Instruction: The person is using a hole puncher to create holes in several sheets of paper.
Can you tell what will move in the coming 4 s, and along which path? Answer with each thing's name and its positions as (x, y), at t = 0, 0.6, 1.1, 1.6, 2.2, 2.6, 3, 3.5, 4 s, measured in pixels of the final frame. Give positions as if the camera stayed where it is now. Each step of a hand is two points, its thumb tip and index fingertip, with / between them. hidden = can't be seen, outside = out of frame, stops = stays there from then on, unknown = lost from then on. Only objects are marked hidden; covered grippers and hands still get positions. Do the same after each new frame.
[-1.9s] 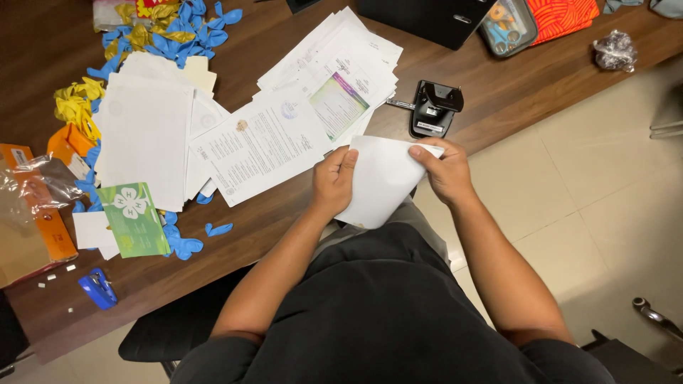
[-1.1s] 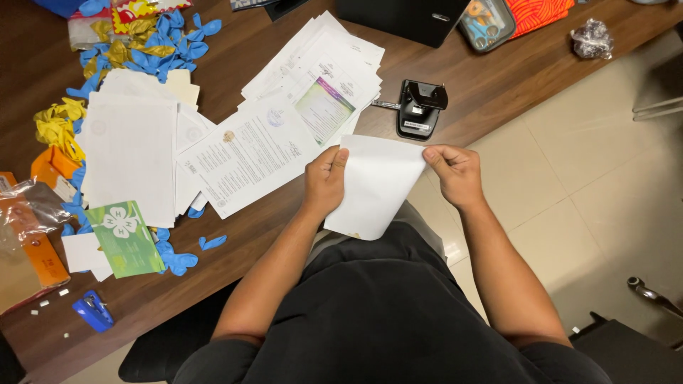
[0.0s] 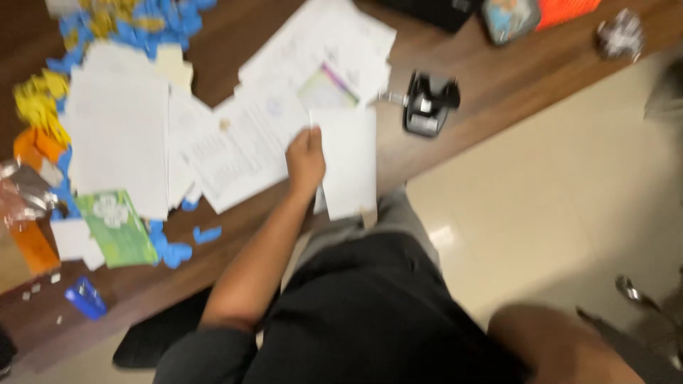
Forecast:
white printed letter with black seal: (347, 162) (373, 172) (404, 159) (406, 155) (409, 141) (405, 137) (396, 131) stops
left hand: (320, 133)/(323, 149) (339, 127)/(345, 139) (360, 138)/(357, 135) (370, 120)/(366, 119) (373, 106)/(371, 106) stops
right hand: (435, 261)/(437, 248) (407, 192)/(407, 182) (462, 178)/(455, 177) (466, 156)/(464, 172) (474, 144)/(479, 152) (409, 123)/(421, 133) (389, 114)/(404, 123) (388, 112)/(403, 120) (391, 108)/(406, 118)

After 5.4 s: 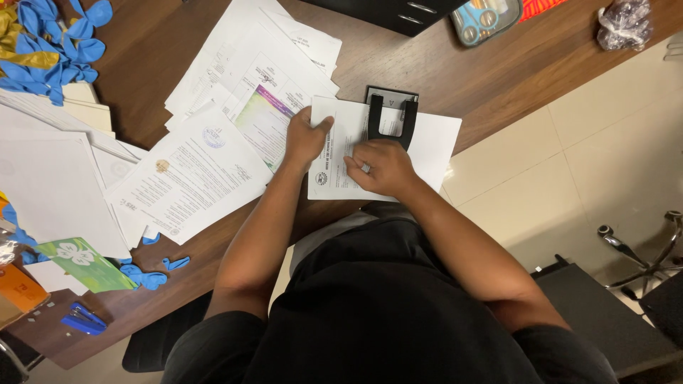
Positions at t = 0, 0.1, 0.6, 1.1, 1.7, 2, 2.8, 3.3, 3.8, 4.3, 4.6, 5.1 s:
white printed letter with black seal: (363, 138) (358, 139) (369, 161) (337, 193) (222, 202) (220, 149) (193, 206) stops
documents with gold seal and purple stamp: (189, 176) (189, 176) (189, 176) (189, 176) (189, 176) (189, 176) (202, 233) (227, 210) (269, 205) (219, 200) (208, 229) (234, 217)
left hand: (331, 118)/(332, 115) (331, 118)/(331, 114) (331, 122)/(326, 112) (303, 152)/(301, 141) (243, 195)/(247, 191) (183, 208)/(157, 221) (189, 281)/(184, 270) (204, 264)/(194, 252) (216, 240)/(220, 227) (205, 246)/(207, 227) (190, 257)/(193, 236) (199, 265)/(205, 239)
right hand: (348, 160)/(366, 169) (347, 163)/(361, 169) (439, 112)/(431, 113) (420, 183)/(416, 188) (337, 113)/(339, 111) (321, 65)/(326, 57) (281, 179)/(279, 176) (270, 210)/(267, 195) (296, 195)/(298, 181) (277, 217)/(276, 193) (272, 194)/(266, 160) (241, 191)/(241, 178)

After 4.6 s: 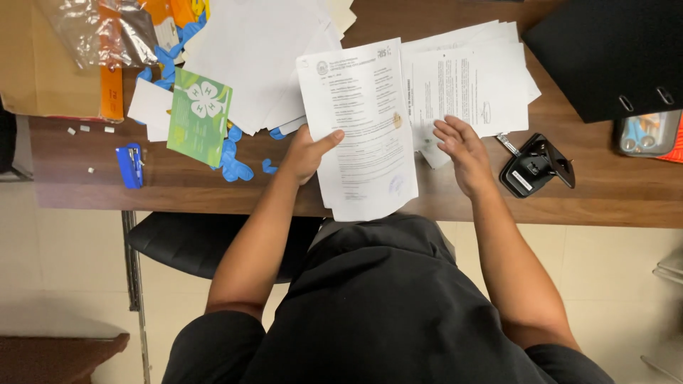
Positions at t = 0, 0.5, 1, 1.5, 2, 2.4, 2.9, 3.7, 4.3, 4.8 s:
documents with gold seal and purple stamp: (359, 130) (373, 141) (389, 140) (399, 130) (370, 165) (390, 141) (389, 175) (396, 141) (401, 129) (434, 146)
left hand: (342, 133)/(347, 124) (356, 141)/(366, 130) (359, 132)/(367, 127) (369, 125)/(370, 123) (354, 141)/(353, 126) (337, 149)/(338, 141) (327, 172)/(337, 159) (333, 136)/(328, 117) (394, 101)/(392, 96) (416, 133)/(417, 131)
right hand: (445, 140)/(446, 119) (414, 123)/(400, 121) (419, 137)/(415, 132) (426, 135)/(421, 132) (415, 144)/(418, 146) (441, 143)/(440, 144) (437, 171)/(429, 164) (442, 157)/(443, 153) (470, 139)/(468, 131) (474, 192)/(467, 189)

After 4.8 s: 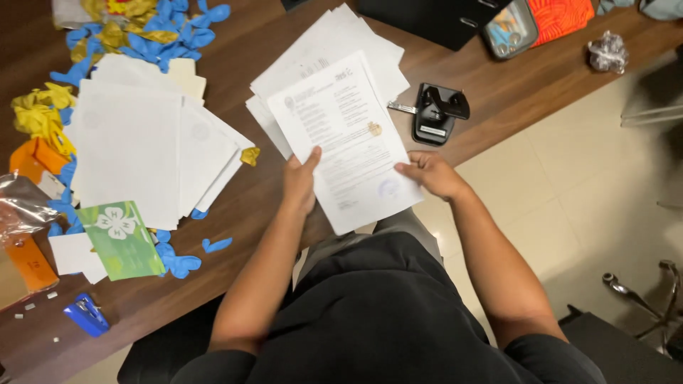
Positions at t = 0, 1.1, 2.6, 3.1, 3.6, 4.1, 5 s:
documents with gold seal and purple stamp: (345, 144) (417, 152) (417, 140) (413, 140) (409, 139) (407, 140) (378, 165)
left hand: (318, 149)/(319, 144) (366, 121)/(362, 136) (376, 93)/(375, 99) (368, 93)/(369, 99) (363, 92)/(365, 99) (361, 94)/(361, 98) (318, 141)/(323, 140)
right hand: (397, 165)/(393, 164) (448, 132)/(445, 139) (451, 115)/(451, 121) (456, 120)/(453, 120) (454, 115)/(455, 115) (459, 127)/(461, 124) (420, 172)/(418, 169)

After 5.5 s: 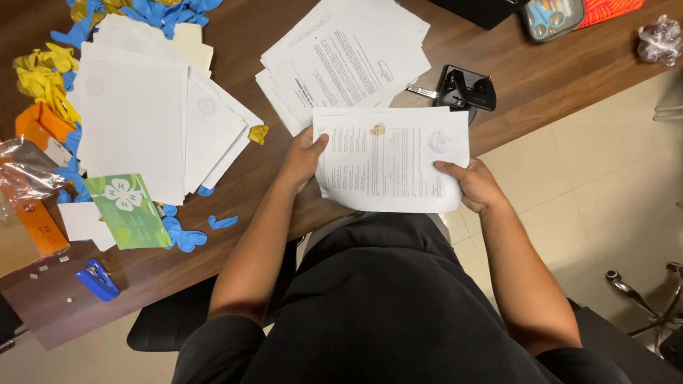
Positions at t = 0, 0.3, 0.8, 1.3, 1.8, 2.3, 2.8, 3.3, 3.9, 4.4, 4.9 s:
documents with gold seal and purple stamp: (391, 159) (392, 159) (397, 155) (384, 149) (363, 161) (367, 148) (370, 137) (373, 142) (364, 135) (362, 145) (365, 138)
left hand: (327, 135)/(333, 125) (322, 131)/(332, 127) (313, 154)/(330, 149) (317, 147)/(320, 147) (313, 138)/(322, 139) (287, 136)/(293, 134) (302, 149)/(306, 142) (295, 132)/(310, 135) (306, 144)/(316, 139) (314, 163)/(315, 156) (314, 155)/(314, 153)
right hand: (439, 163)/(433, 160) (438, 163)/(436, 158) (449, 170)/(446, 175) (496, 142)/(471, 145) (428, 147)/(447, 101) (422, 147)/(424, 133) (416, 149)/(420, 145) (422, 136)/(424, 131) (419, 157)/(423, 154) (415, 160)/(412, 151) (417, 156)/(413, 147)

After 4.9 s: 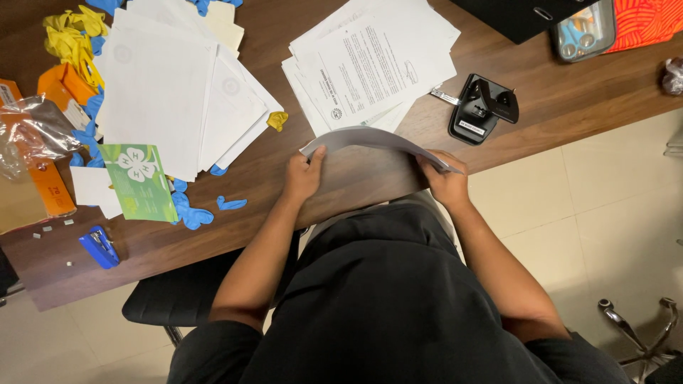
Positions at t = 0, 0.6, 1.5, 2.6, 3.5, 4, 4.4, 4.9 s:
documents with gold seal and purple stamp: (376, 138) (393, 125) (403, 131) (385, 170) (380, 166) (385, 170) (389, 171) (386, 153)
left hand: (323, 148)/(323, 146) (379, 150)/(375, 161) (376, 152)/(379, 159) (356, 144)/(366, 144) (349, 142)/(351, 149) (352, 138)/(356, 150) (356, 133)/(359, 148) (352, 117)/(357, 128)
right hand: (424, 162)/(421, 153) (392, 162)/(402, 163) (378, 172)/(388, 170) (407, 125)/(411, 114) (420, 130)/(418, 128) (437, 121)/(424, 124) (448, 120)/(428, 138) (413, 140)/(404, 149)

